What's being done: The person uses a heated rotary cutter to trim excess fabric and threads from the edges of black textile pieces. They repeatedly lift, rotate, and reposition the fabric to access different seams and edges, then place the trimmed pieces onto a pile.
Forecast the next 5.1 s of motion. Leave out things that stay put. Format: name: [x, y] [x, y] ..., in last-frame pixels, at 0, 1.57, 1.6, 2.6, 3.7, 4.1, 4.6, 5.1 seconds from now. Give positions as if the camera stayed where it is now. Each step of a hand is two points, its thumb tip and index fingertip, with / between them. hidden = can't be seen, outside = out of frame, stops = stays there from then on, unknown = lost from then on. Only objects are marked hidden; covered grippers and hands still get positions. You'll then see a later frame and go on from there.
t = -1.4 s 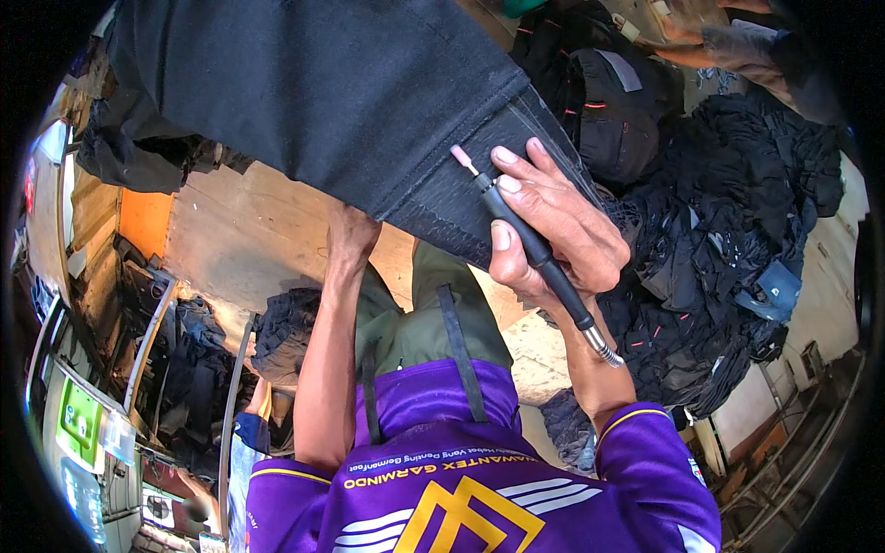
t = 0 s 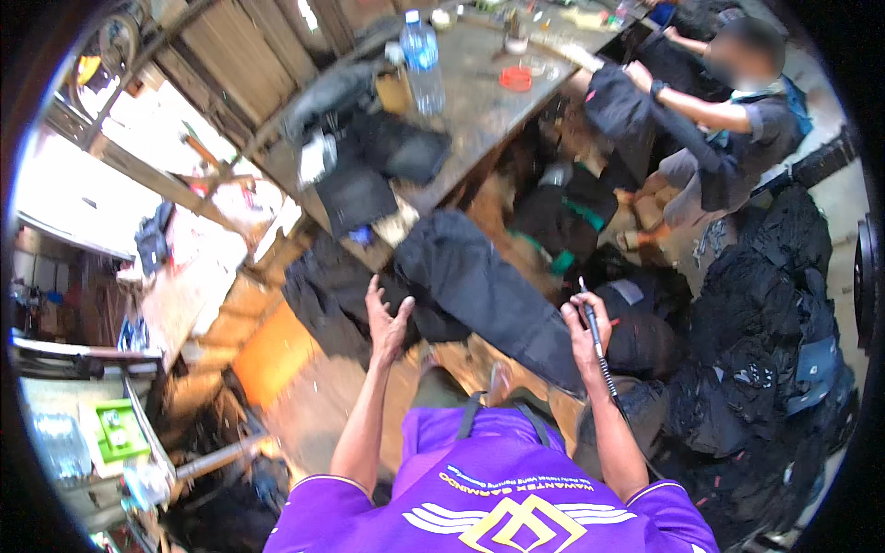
black rotary tool with pink tip: [595, 332] [521, 350] [524, 342] [524, 337] [516, 339] [521, 343] [527, 339] [536, 347]
black shorts with frayed marks: [477, 290] [502, 307] [504, 300] [488, 291] [476, 297] [483, 300] stops
left hand: [413, 300]/[374, 279] [466, 290]/[432, 254] [466, 297]/[429, 256] [463, 269]/[453, 243] [478, 324]/[471, 287] [479, 322]/[470, 285] [486, 323]/[470, 283] [487, 323]/[469, 281]
right hand: [567, 307]/[578, 298] [512, 338]/[520, 323] [509, 336]/[517, 320] [502, 312]/[509, 308] [502, 333]/[498, 317] [508, 338]/[504, 322] [513, 331]/[509, 317] [522, 340]/[518, 324]

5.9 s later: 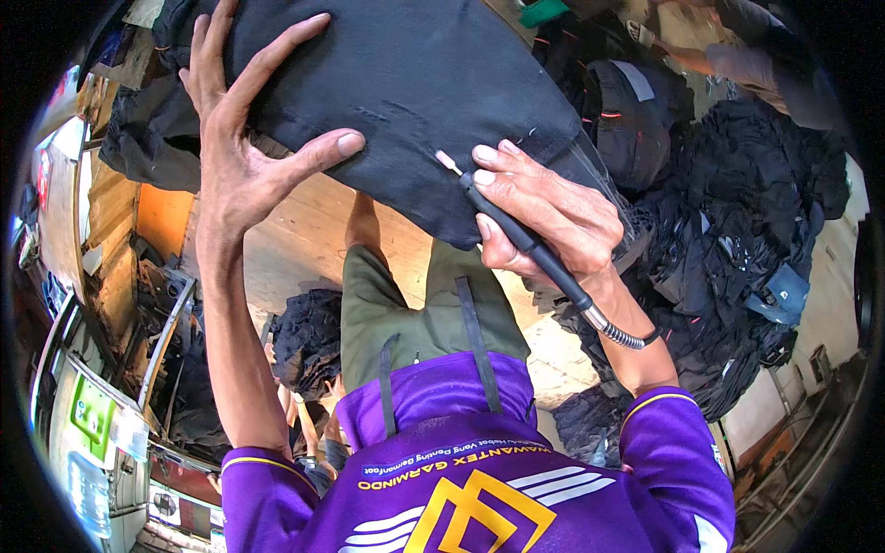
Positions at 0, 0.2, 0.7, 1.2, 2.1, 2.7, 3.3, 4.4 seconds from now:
black rotary tool with pink tip: [526, 241] [531, 245] [548, 162] [567, 176] [523, 279] [531, 271] [547, 253] [551, 254]
black shorts with frayed marks: [387, 90] [387, 88] [315, 38] [344, 74] [362, 110] [366, 117] [366, 118] [361, 105]
left hand: [359, 140]/[324, 27] [347, 147]/[313, 32] [371, 161]/[284, 147] [426, 196]/[381, 148] [436, 206]/[416, 187] [437, 206]/[417, 184] [434, 205]/[412, 183] [418, 182]/[407, 161]
right hand: [487, 205]/[481, 174] [497, 216]/[497, 186] [484, 113]/[506, 81] [525, 128]/[543, 102] [491, 246]/[488, 222] [496, 241]/[499, 215] [513, 220]/[525, 196] [516, 224]/[523, 195]

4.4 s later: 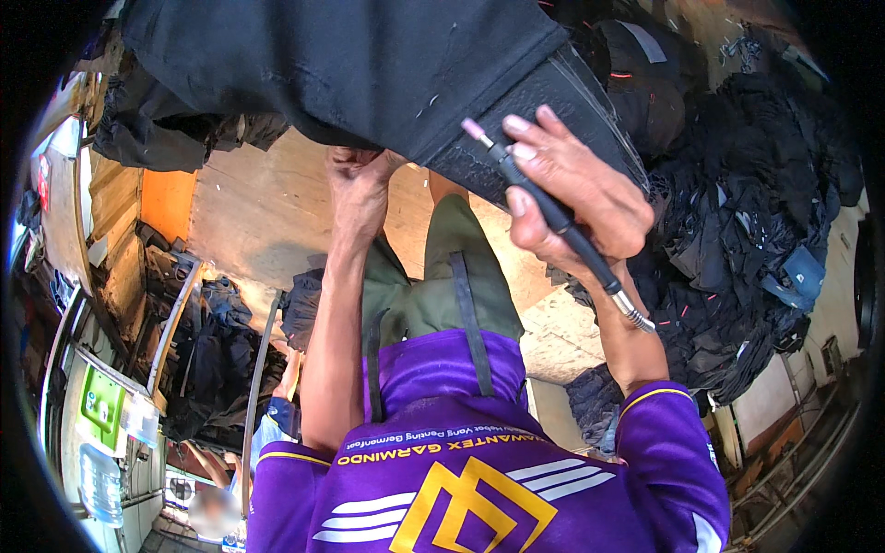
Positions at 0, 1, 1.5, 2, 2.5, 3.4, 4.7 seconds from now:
black rotary tool with pink tip: [555, 216] [550, 219] [564, 210] [531, 235] [592, 198] [574, 200] [573, 195]
left hand: [406, 145]/[393, 123] [401, 149]/[390, 120] [399, 154]/[385, 129] [402, 150]/[384, 127] [392, 149]/[376, 139] [397, 140]/[383, 130] [402, 138]/[386, 121]
right hand: [512, 182]/[518, 145] [505, 188]/[509, 151] [522, 171]/[533, 137] [493, 211]/[484, 175] [560, 162]/[564, 122] [531, 168]/[538, 131] [532, 165]/[539, 126]

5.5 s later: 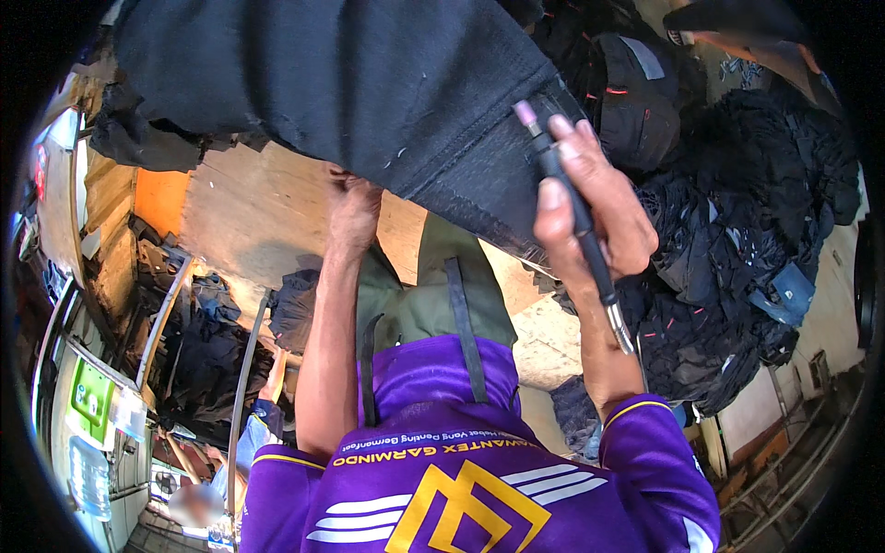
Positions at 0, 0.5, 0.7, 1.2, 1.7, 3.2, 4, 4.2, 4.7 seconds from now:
black rotary tool with pink tip: [577, 217] [582, 121] [553, 103] [617, 234] [645, 362] hidden hidden hidden hidden
black shorts with frayed marks: [332, 80] [273, 25] [304, 17] [488, 126] [563, 321] hidden hidden hidden hidden
right hand: [556, 176]/[572, 140] [502, 44]/[566, 24] [529, 45]/[552, 30] [641, 204]/[652, 198] [664, 342]/[665, 335] unknown

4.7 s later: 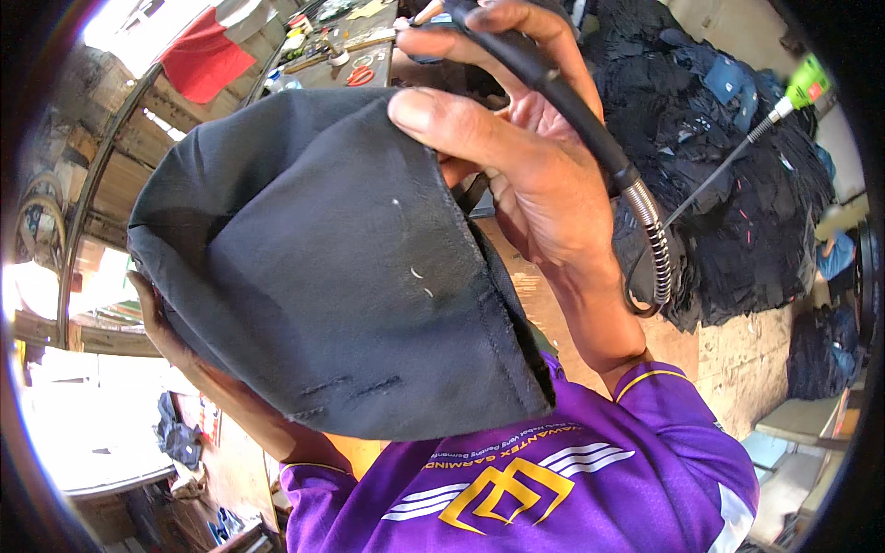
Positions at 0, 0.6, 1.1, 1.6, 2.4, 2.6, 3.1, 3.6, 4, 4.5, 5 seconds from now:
black rotary tool with pink tip: [553, 87] [575, 243] [570, 227] [603, 283] [641, 239] [645, 242] [627, 222] [498, 185] [540, 193] [554, 170] [507, 184]
black shorts with frayed marks: [332, 263] [386, 312] [354, 321] [363, 320] stops
black shorts with stitched pocket: [643, 238] [643, 238] [643, 238] [643, 238] [643, 238] [639, 234] [631, 216] [470, 220] [492, 208] [495, 213] [484, 208]
left hand: [145, 273]/[163, 248] [442, 341]/[433, 342] [325, 322]/[325, 322] [423, 354]/[407, 342] [516, 309]/[507, 307] [588, 229]/[577, 226] [598, 193]/[609, 177] [428, 183]/[442, 157] [477, 209]/[461, 189] [480, 200]/[457, 188] [479, 197]/[450, 183]
right hand: [417, 127]/[473, 9] [548, 240]/[546, 236] [545, 209]/[539, 212] [585, 258]/[583, 259] [629, 228]/[643, 227] [634, 236]/[643, 230] [618, 220]/[623, 209] [487, 182]/[493, 175] [515, 189]/[526, 174] [535, 162]/[534, 159] [495, 189]/[487, 180]

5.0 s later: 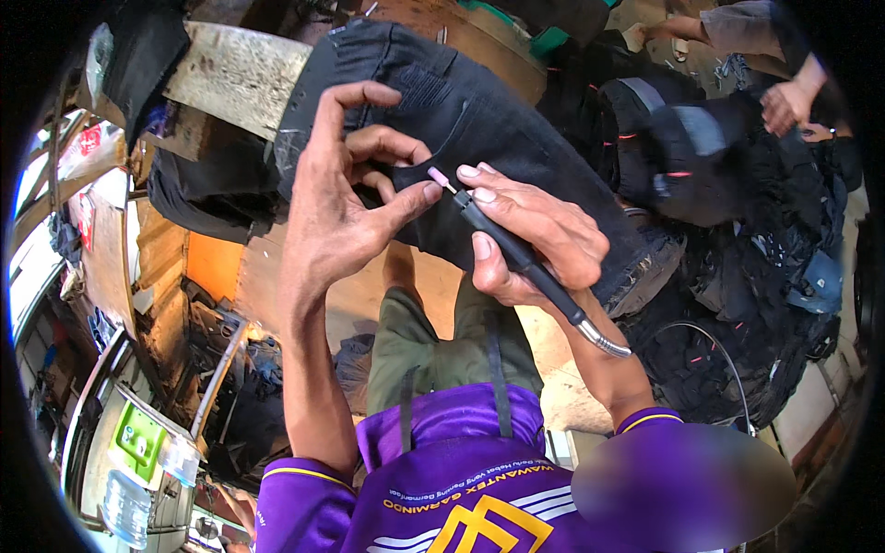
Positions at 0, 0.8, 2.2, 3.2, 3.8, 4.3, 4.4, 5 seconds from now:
black rotary tool with pink tip: [517, 253] [507, 249] [530, 230] [542, 219] [535, 233] [529, 243] [530, 247] [521, 245]
black shorts with stitched pocket: [463, 145] [455, 154] [460, 157] [458, 159] [449, 162] stops
left hand: [438, 188]/[394, 97] [432, 189]/[378, 92] [427, 198]/[370, 102] [421, 193]/[388, 107] [429, 191]/[380, 95] [420, 167]/[373, 84] [414, 156]/[366, 81] [412, 155]/[368, 78]
right hand: [483, 224]/[485, 186] [479, 224]/[477, 186] [500, 207]/[508, 168] [508, 186]/[515, 149] [502, 202]/[502, 166] [492, 217]/[494, 179] [492, 220]/[495, 182] [487, 218]/[488, 184]

